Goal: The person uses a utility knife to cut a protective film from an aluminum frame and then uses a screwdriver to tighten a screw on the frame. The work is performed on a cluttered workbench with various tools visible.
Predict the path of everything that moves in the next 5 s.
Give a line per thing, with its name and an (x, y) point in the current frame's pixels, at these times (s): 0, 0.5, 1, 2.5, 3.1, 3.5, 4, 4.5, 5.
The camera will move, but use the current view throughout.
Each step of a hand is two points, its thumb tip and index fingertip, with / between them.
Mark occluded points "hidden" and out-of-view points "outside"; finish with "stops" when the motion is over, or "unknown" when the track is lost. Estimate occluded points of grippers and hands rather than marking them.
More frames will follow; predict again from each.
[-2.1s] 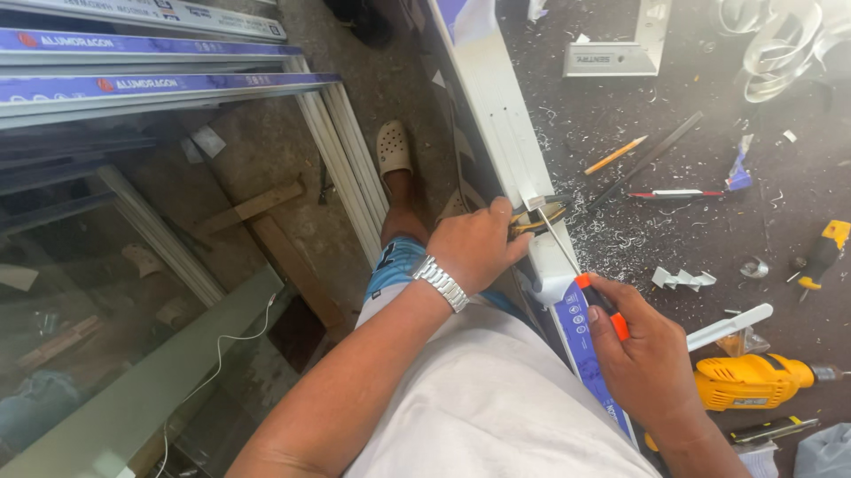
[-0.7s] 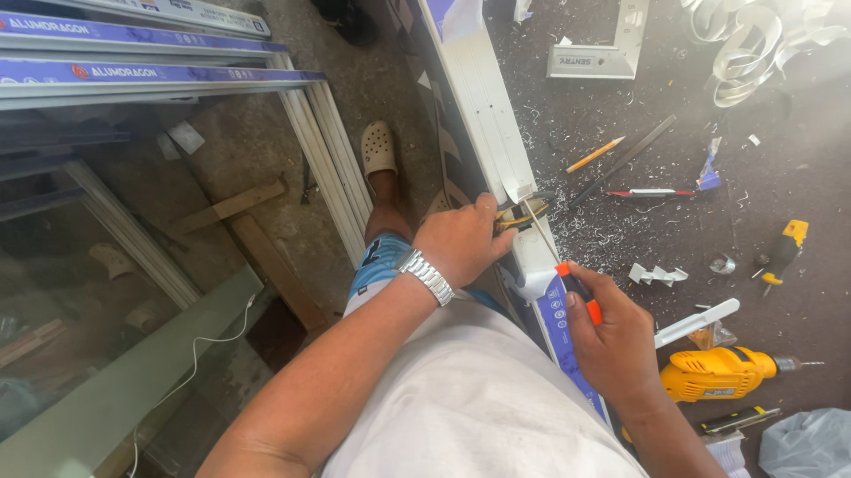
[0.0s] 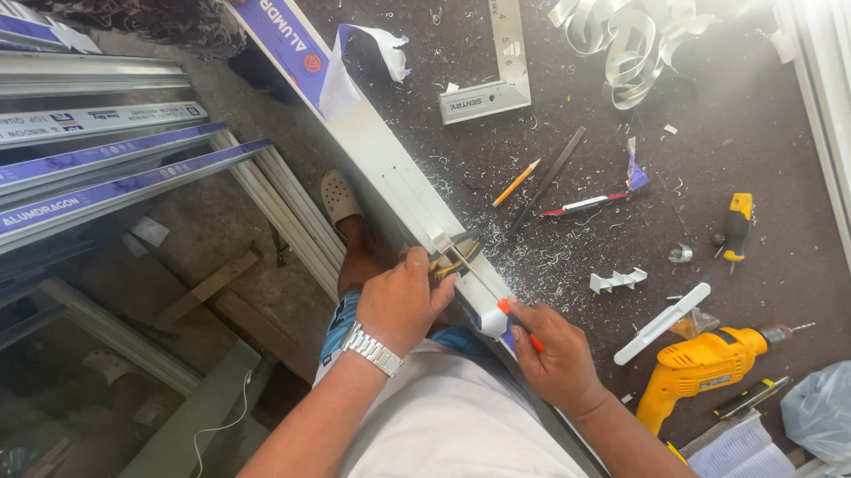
orange and black screwdriver: (505, 307) (501, 308) (493, 309) (487, 298) (494, 302) (494, 298) (498, 297) (499, 288) (500, 290)
right hand: (515, 330)/(508, 301) (513, 338)/(508, 306) (504, 334)/(499, 305) (498, 319)/(493, 290) (504, 329)/(502, 294) (502, 322)/(496, 292) (513, 326)/(505, 291) (514, 314)/(505, 283) (515, 314)/(506, 284)

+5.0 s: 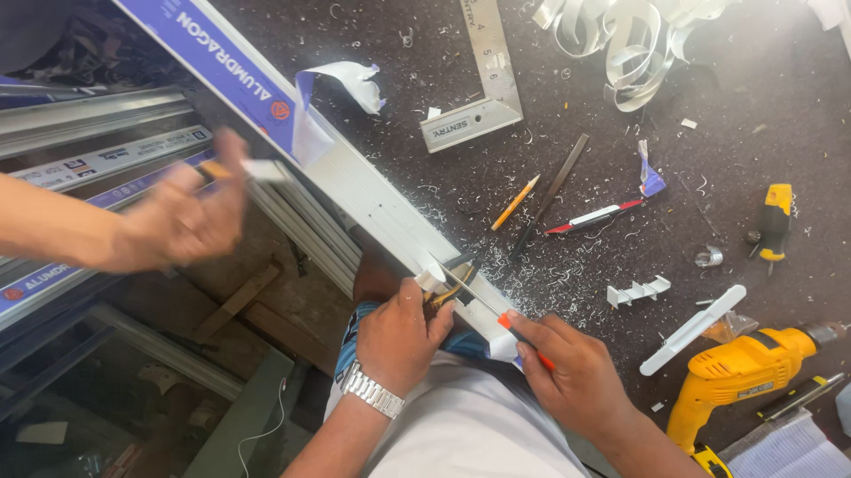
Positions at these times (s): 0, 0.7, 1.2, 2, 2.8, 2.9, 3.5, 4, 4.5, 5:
orange and black screwdriver: (507, 323) (515, 339) (510, 329) (513, 331) (511, 327) (505, 331) (502, 327) (515, 323) (520, 315) (515, 315)
right hand: (524, 350)/(512, 316) (526, 370)/(519, 332) (515, 360)/(511, 328) (518, 368)/(514, 331) (515, 363)/(510, 328) (509, 371)/(506, 333) (499, 360)/(497, 325) (515, 362)/(514, 326) (517, 351)/(514, 313) (514, 347)/(506, 311)

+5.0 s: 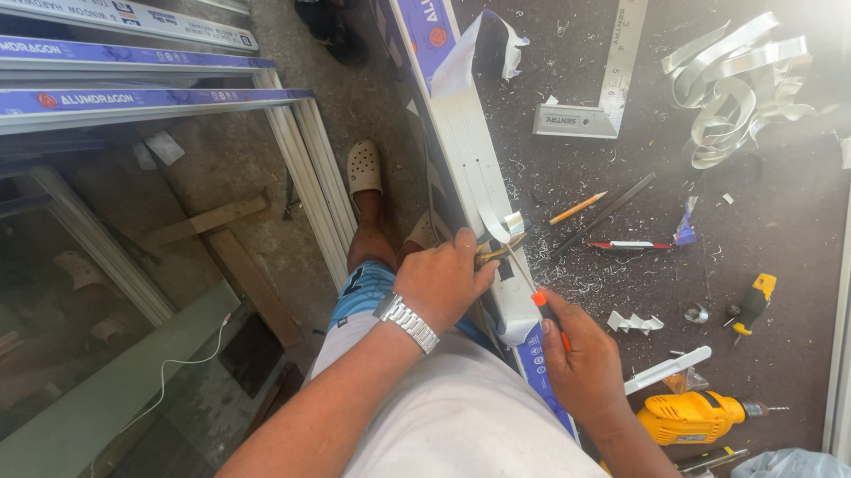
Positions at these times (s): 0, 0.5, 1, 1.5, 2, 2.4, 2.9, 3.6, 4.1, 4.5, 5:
orange and black screwdriver: (540, 300) (534, 298) (539, 295) (521, 282) (522, 269) (522, 265) (616, 267) (595, 260) stops
worn long-nose pliers: (495, 252) (492, 252) (494, 252) (489, 253) (491, 254) (487, 253) (522, 311) (520, 317) (611, 341) (565, 236) (504, 247)
left hand: (494, 266)/(463, 255) (493, 266)/(461, 254) (493, 266)/(461, 252) (491, 268)/(459, 253) (489, 271)/(458, 252) (486, 275)/(454, 256) (504, 326)/(502, 303) (476, 251)/(476, 234) (617, 386)/(618, 335) (544, 243)/(581, 220) (503, 248)/(488, 250)
right hand: (548, 322)/(546, 290) (545, 323)/(543, 291) (547, 317)/(544, 284) (538, 316)/(536, 286) (536, 322)/(536, 292) (554, 344)/(552, 312) (592, 350)/(639, 315) (515, 343)/(505, 333) (549, 379)/(581, 347) (592, 332)/(592, 324) (578, 305)/(581, 310)

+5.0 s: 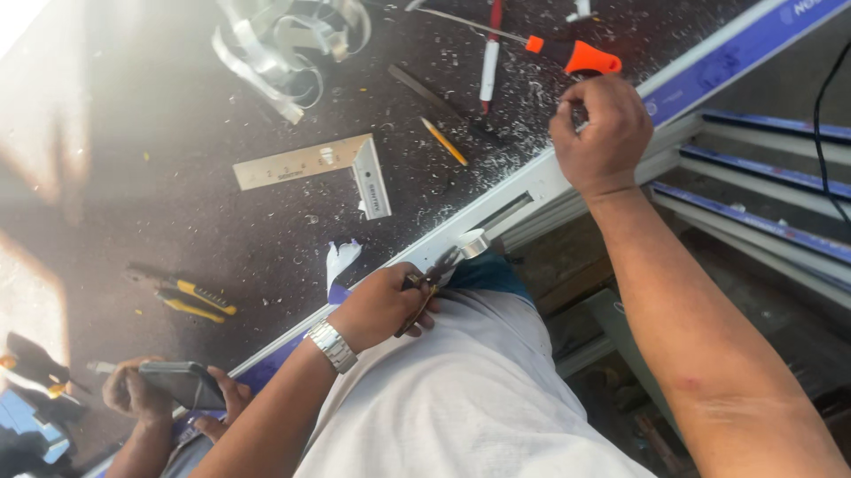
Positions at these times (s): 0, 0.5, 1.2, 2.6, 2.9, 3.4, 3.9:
worn long-nose pliers: (429, 281) (442, 277) (443, 269) (437, 269) (438, 273) stops
left hand: (423, 292)/(430, 299) (424, 302)/(422, 292) (433, 291)/(424, 273) (428, 299)/(413, 297) (428, 299)/(414, 299) (429, 305)/(415, 306) (426, 312)/(413, 312)
right hand: (567, 108)/(570, 109) (560, 108)/(561, 108) (557, 112)/(556, 116) (517, 111)/(531, 112) (528, 101)/(536, 102) (522, 108)/(530, 110) (518, 109)/(528, 111)

